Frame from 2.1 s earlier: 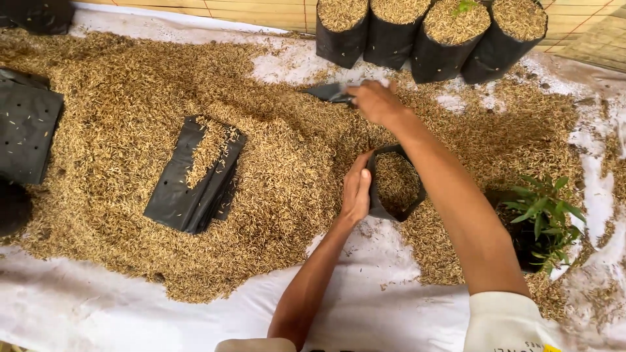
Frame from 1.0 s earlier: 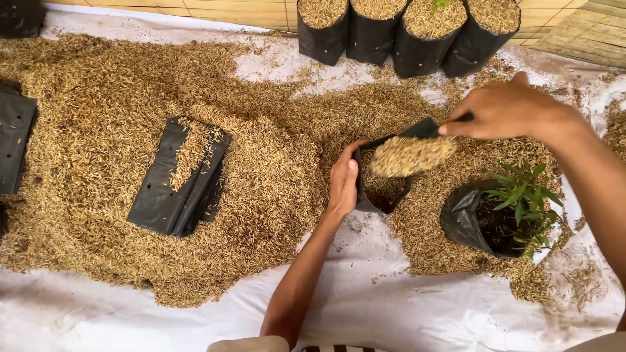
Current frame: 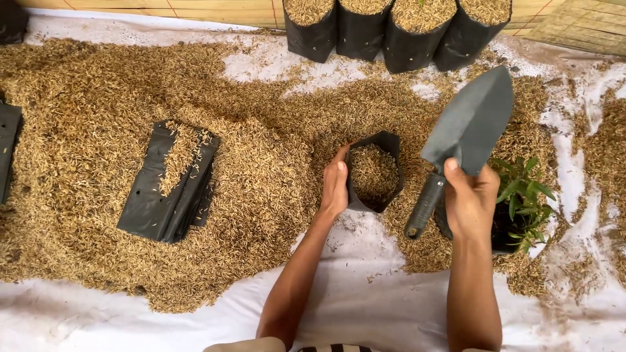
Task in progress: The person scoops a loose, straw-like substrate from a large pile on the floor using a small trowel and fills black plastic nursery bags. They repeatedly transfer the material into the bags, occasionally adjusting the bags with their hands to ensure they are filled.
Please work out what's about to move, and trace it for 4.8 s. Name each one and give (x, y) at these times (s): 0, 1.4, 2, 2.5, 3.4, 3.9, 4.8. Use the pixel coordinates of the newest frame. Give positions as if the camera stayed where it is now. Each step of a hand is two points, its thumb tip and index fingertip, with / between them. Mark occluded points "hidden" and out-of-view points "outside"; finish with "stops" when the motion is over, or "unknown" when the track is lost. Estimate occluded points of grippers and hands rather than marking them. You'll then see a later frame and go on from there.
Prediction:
dark metal hand trowel: (458, 147) (440, 182) (436, 176) (444, 178) (428, 154) (413, 159) (397, 183)
left hand: (341, 163)/(358, 146) (346, 162)/(360, 145) (349, 162)/(363, 145) (348, 162)/(362, 146) (366, 153)/(365, 141) (363, 146)/(367, 141) (341, 157)/(340, 143)
right hand: (453, 165)/(452, 158) (432, 179)/(424, 179) (428, 168)/(420, 174) (431, 167)/(420, 172) (421, 146)/(418, 149) (396, 151)/(397, 161) (380, 177)/(381, 173)

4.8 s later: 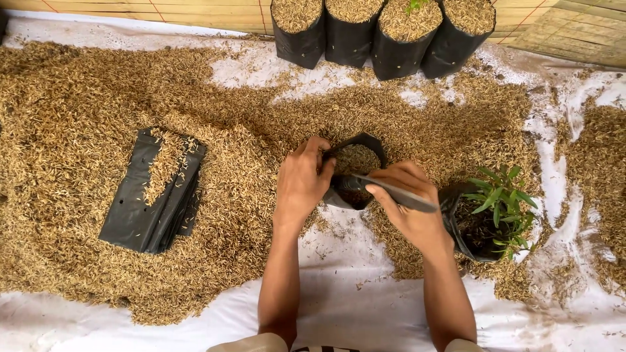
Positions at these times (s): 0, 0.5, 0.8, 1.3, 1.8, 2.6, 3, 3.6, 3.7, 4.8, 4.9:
dark metal hand trowel: (386, 190) (399, 200) (394, 191) (393, 186) (412, 176) (423, 165) (421, 163) (402, 175) (389, 176) (393, 204) (385, 198)
left hand: (329, 163)/(328, 149) (336, 205)/(343, 202) (337, 206)/(345, 205) (338, 207)/(347, 203) (339, 203)/(349, 198) (352, 158)/(352, 145) (346, 146)/(353, 149) (342, 145)/(359, 147) (346, 148)/(359, 148) (340, 163)/(351, 144) (338, 167)/(351, 143)
right hand: (369, 184)/(370, 180) (395, 195)/(391, 199) (383, 186)/(378, 188) (383, 177)/(378, 182) (395, 170)/(389, 171) (410, 159)/(406, 159) (409, 158)/(404, 161) (388, 167)/(383, 168) (375, 168)/(370, 173) (376, 198)/(375, 201) (373, 194)/(372, 196)

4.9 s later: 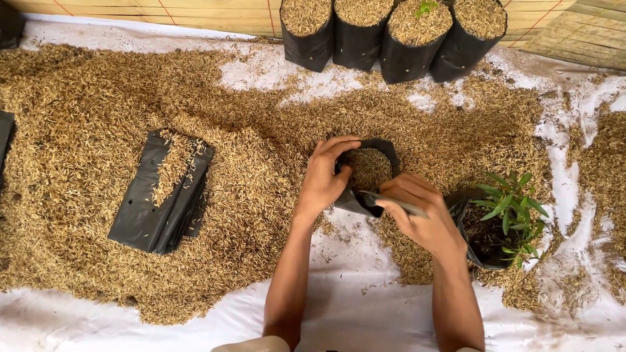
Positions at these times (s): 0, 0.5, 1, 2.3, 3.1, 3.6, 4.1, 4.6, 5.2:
dark metal hand trowel: (391, 202) (408, 188) (391, 193) (381, 167) (496, 108) (405, 121) (438, 117) (428, 140) (409, 150)
left hand: (344, 171)/(358, 147) (346, 159)/(347, 150) (345, 156)/(345, 153) (340, 157)/(342, 152) (339, 157)/(343, 151) (340, 158)/(345, 151) (342, 150)/(345, 146) (336, 145)/(356, 157) (342, 146)/(354, 145)
right hand: (378, 198)/(378, 201) (394, 187)/(393, 192) (380, 191)/(376, 193) (370, 179)/(382, 167) (534, 112)/(534, 93) (422, 128)/(413, 121) (455, 116)/(465, 111) (454, 136)/(461, 122) (430, 136)/(438, 113)

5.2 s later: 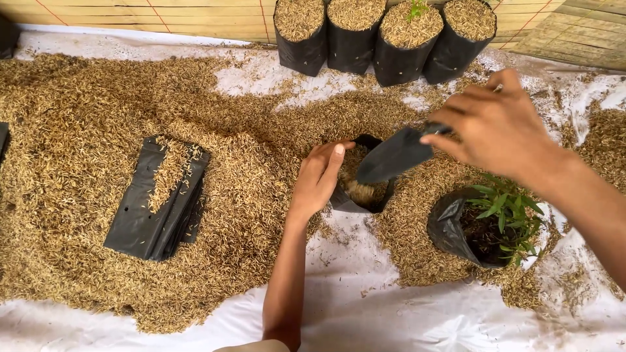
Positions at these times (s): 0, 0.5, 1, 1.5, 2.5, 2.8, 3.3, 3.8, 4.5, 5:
dark metal hand trowel: (406, 151) (443, 94) (386, 121) (427, 115) (422, 84) (401, 88) (366, 105) (424, 118) (435, 164) (458, 145)
left hand: (340, 148)/(352, 146) (345, 150)/(355, 152) (341, 147)/(352, 161) (341, 148)/(345, 133) (343, 150)/(349, 139) (342, 151)/(350, 139) (335, 142)/(345, 138) (329, 145)/(334, 125) (334, 147)/(352, 131) (325, 144)/(360, 136)
right hand: (427, 137)/(434, 114) (485, 116)/(475, 90) (414, 129)/(406, 126) (451, 109)/(457, 103) (452, 71)/(466, 52) (432, 94)/(437, 90) (385, 102)/(394, 99) (452, 110)/(454, 102) (472, 167)/(491, 153) (438, 153)/(442, 157)

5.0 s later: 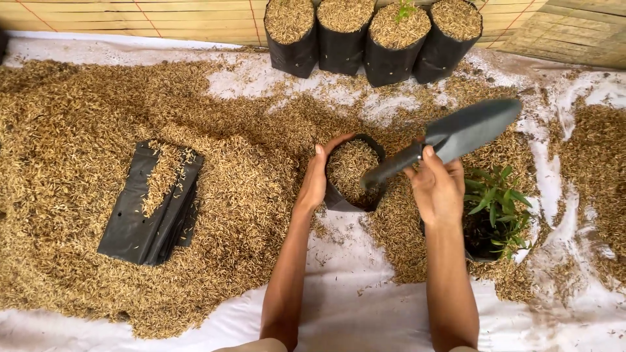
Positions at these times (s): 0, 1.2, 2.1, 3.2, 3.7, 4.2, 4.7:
dark metal hand trowel: (448, 140) (419, 160) (394, 171) (399, 207) (407, 208) (409, 193) (414, 170)
left hand: (317, 141)/(353, 133) (325, 151)/(352, 138) (329, 152)/(365, 137) (327, 153)/(360, 140) (346, 156)/(360, 156) (346, 153)/(355, 154) (299, 151)/(336, 128)
right hand: (428, 148)/(433, 152) (410, 153)/(403, 158) (373, 168)/(371, 165) (389, 203)/(383, 206) (407, 210)/(396, 207) (398, 191)/(398, 192) (398, 165)/(398, 168)

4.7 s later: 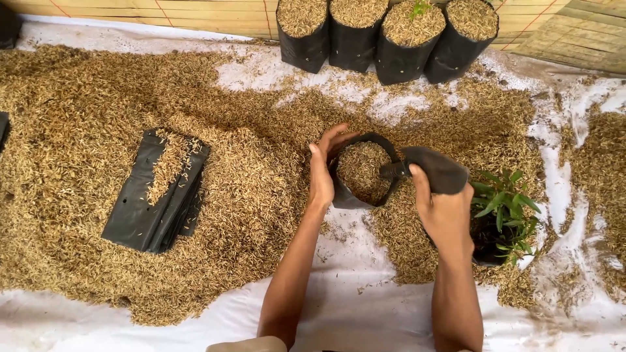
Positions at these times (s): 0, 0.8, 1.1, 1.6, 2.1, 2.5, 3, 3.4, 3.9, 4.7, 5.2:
dark metal hand trowel: (425, 169) (439, 143) (427, 141) (435, 139) (427, 144) (408, 157) (391, 163) (400, 188) (388, 206) (415, 224) (425, 226)
left hand: (310, 146)/(348, 124) (362, 209)/(340, 141) (361, 207)/(340, 140) (361, 210)/(344, 140) (363, 210)/(346, 140) (362, 210)/(348, 140) (372, 212)/(341, 142) (375, 212)/(342, 140) (373, 215)/(344, 142) (349, 194)/(363, 163) (377, 209)/(363, 194)
right hand: (410, 164)/(410, 167) (428, 143)/(426, 143) (416, 140)/(420, 143) (423, 136)/(424, 136) (412, 137)/(405, 140) (396, 149)/(391, 148) (374, 158)/(374, 156) (376, 179)/(377, 176) (376, 208)/(377, 206) (400, 224)/(392, 209) (412, 225)/(406, 210)

